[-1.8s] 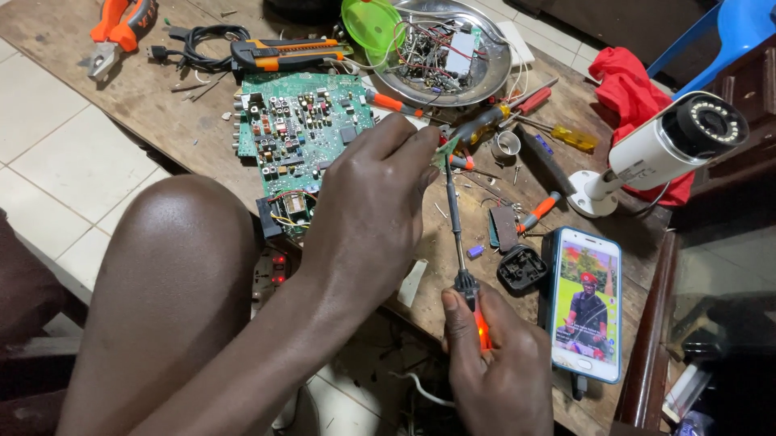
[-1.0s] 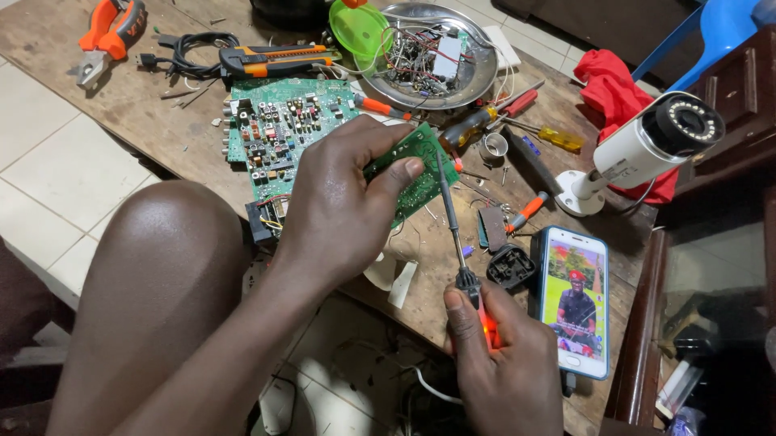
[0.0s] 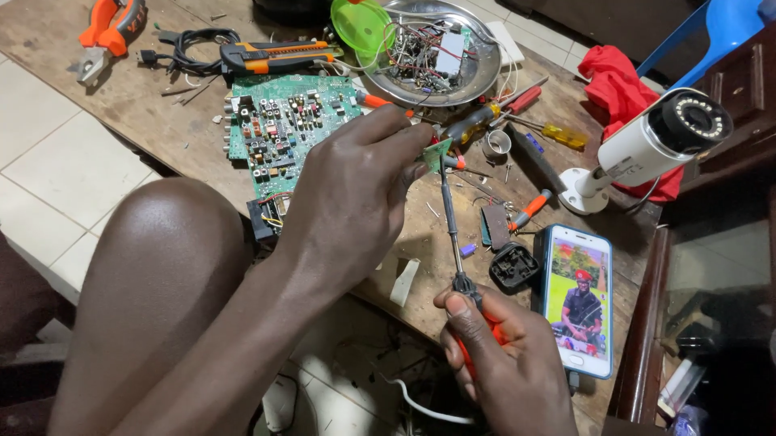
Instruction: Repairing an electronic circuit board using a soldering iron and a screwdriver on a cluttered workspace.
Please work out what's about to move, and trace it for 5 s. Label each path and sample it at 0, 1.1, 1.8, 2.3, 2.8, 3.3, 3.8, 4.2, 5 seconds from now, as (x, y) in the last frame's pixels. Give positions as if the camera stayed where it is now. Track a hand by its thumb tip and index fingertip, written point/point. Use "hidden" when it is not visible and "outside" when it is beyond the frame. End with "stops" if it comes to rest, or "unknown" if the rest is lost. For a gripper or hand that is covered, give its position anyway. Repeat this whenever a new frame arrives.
small green circuit board with white wires: (434, 155) (447, 227) (460, 252) (461, 252) (468, 245) (437, 159) (308, 59) (223, 68) (247, 91)
soldering iron with glowing orange handle: (464, 286) (534, 260) (557, 253) (557, 254) (564, 256) (574, 254) (478, 269) (464, 318) (460, 311)
left hand: (412, 170)/(429, 137) (445, 209)/(458, 201) (464, 230)/(489, 223) (462, 231)/(486, 227) (467, 220)/(457, 222) (416, 173)/(416, 165) (270, 54)/(272, 40) (156, 52)/(173, 34) (196, 77)/(213, 66)
right hand: (457, 303)/(433, 311) (491, 281)/(496, 271) (510, 272)/(511, 264) (509, 271)/(511, 261) (518, 271)/(519, 263) (530, 270)/(529, 258) (468, 293)/(456, 293) (470, 349)/(471, 338) (467, 337)/(463, 344)

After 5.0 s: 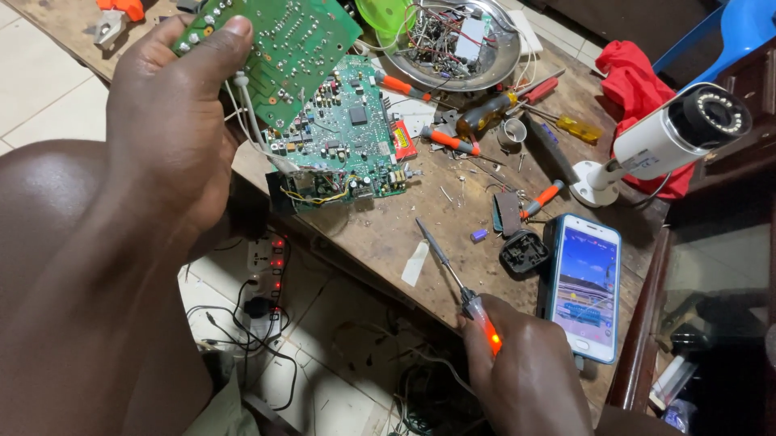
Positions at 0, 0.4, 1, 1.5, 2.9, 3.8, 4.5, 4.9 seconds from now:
small green circuit board with white wires: (281, 51) (294, 60) (304, 68) (307, 69) (397, 87) (454, 116) (459, 122) (458, 124)
soldering iron with glowing orange handle: (469, 299) (470, 299) (466, 294) (468, 297) (690, 268) (725, 276) (717, 273) (697, 271)
left hand: (232, 30)/(248, 22) (249, 39)/(262, 21) (260, 51)/(279, 41) (265, 52)/(283, 44) (369, 75)/(384, 68) (444, 123)/(444, 109) (445, 128)/(453, 118) (448, 131)/(458, 115)
right hand: (475, 325)/(470, 331) (477, 314)/(474, 323) (492, 289)/(491, 304) (511, 274)/(508, 292) (667, 269)/(644, 303) (703, 268)/(674, 309) (699, 263)/(675, 306) (673, 267)/(651, 307)

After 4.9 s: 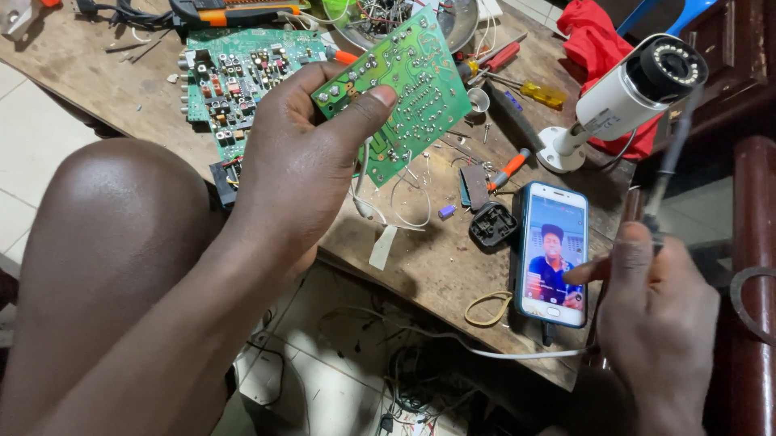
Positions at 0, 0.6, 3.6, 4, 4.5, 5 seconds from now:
small green circuit board with white wires: (399, 97) (406, 100) (406, 140) (399, 173) (425, 187) (425, 171)
soldering iron with glowing orange handle: (651, 225) (660, 226) (526, 181) (476, 179) (491, 213) (498, 225)
left hand: (380, 103)/(391, 85) (383, 107)/(390, 107) (42, 336)/(58, 311) (352, 170)/(342, 164) (387, 174)/(394, 170) (378, 153)/(396, 167)
right hand: (627, 223)/(611, 266) (666, 234)/(611, 263) (468, 196)/(478, 197) (431, 207)/(455, 221) (427, 236)/(439, 223) (432, 237)/(461, 255)

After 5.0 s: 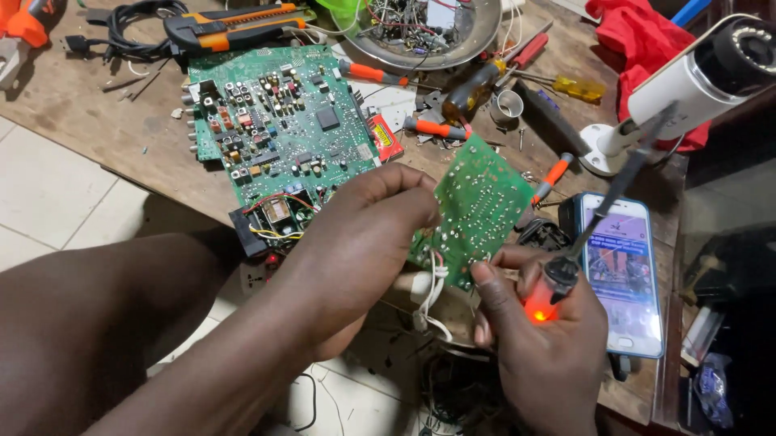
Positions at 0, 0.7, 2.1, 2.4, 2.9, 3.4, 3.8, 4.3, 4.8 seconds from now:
small green circuit board with white wires: (473, 212) (366, 137) (395, 122) (390, 121) (387, 123) (382, 121) (380, 119) (350, 126) (354, 141)
soldering iron with glowing orange handle: (564, 269) (520, 282) (464, 287) (448, 292) (442, 295) (443, 287) (436, 288) (443, 286) (462, 276)
left hand: (426, 206)/(447, 219) (315, 93)/(367, 86) (341, 75)/(423, 122) (338, 77)/(414, 127) (335, 75)/(423, 102) (326, 77)/(414, 99) (324, 73)/(415, 95) (284, 78)/(327, 78) (345, 175)/(319, 76)
right hand: (486, 284)/(522, 304) (477, 302)/(490, 303) (466, 304)/(441, 309) (453, 305)/(422, 314) (446, 309)/(412, 313) (428, 307)/(419, 307) (427, 308)/(408, 311) (432, 306)/(416, 330) (453, 306)/(434, 294)

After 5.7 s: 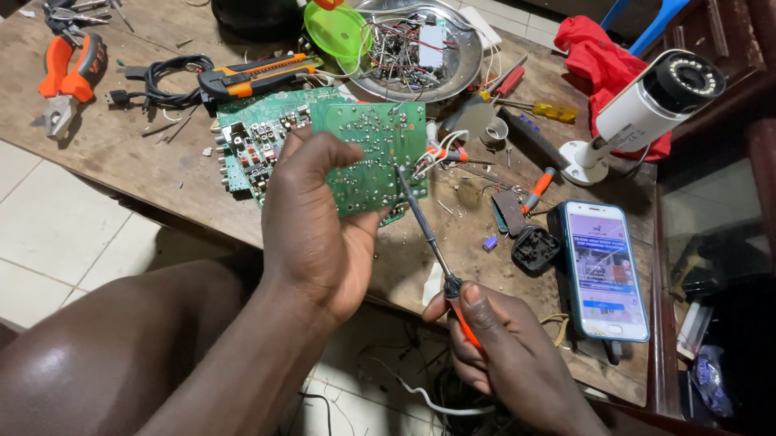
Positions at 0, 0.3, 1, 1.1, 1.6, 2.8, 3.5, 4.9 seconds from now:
small green circuit board with white wires: (370, 157) (367, 166) (371, 163) (371, 163) (368, 165) (371, 170) (369, 170) (390, 172)
soldering iron with glowing orange handle: (452, 286) (452, 292) (450, 295) (450, 299) (449, 292) (455, 290) (451, 291) (662, 243)
left hand: (344, 157)/(339, 131) (287, 108)/(350, 90) (288, 106)/(379, 102) (287, 107)/(380, 103) (286, 107)/(379, 106) (293, 100)/(386, 109) (289, 102)/(374, 113) (345, 135)/(384, 116)
right hand: (472, 289)/(430, 321) (475, 289)/(427, 330) (466, 300)/(431, 338) (472, 295)/(429, 345) (455, 304)/(428, 336) (450, 308)/(436, 321) (455, 303)/(424, 332) (633, 233)/(609, 253)

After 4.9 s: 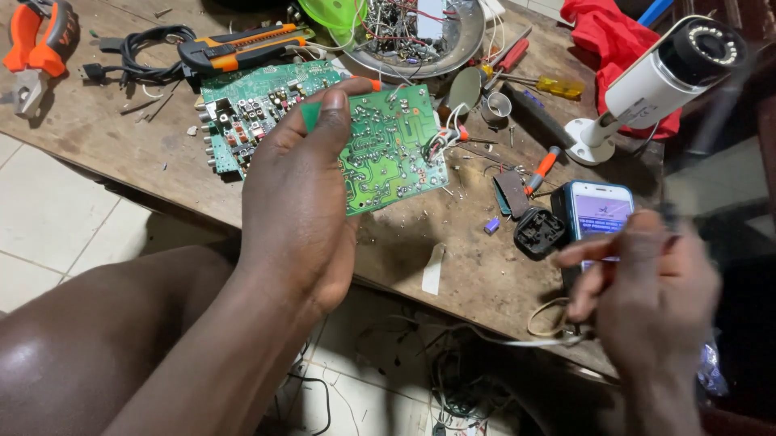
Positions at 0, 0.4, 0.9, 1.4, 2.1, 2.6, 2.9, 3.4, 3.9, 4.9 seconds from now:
small green circuit board with white wires: (383, 148) (382, 154) (390, 161) (447, 223) (490, 239) (481, 250) (462, 261) (402, 181) (380, 151) (389, 148)
soldering iron with glowing orange handle: (673, 224) (698, 214) (540, 242) (530, 243) (592, 231) (573, 227) (566, 230) (505, 255) (491, 256) (483, 260)
left hand: (333, 106)/(377, 86) (331, 107)/(375, 91) (338, 108)/(386, 102) (403, 169)/(433, 173) (439, 180)/(439, 223) (471, 158)/(526, 210) (462, 157)/(530, 194) (421, 178)/(445, 92) (393, 146)/(379, 93) (395, 157)/(388, 112)
right hand: (643, 214)/(615, 235) (667, 198)/(677, 255) (512, 250)/(511, 267) (496, 260)/(496, 253) (542, 252)/(549, 236) (539, 254)/(537, 235) (524, 260)/(525, 234) (501, 275)/(474, 261) (475, 273)/(463, 271) (462, 274)/(462, 272)

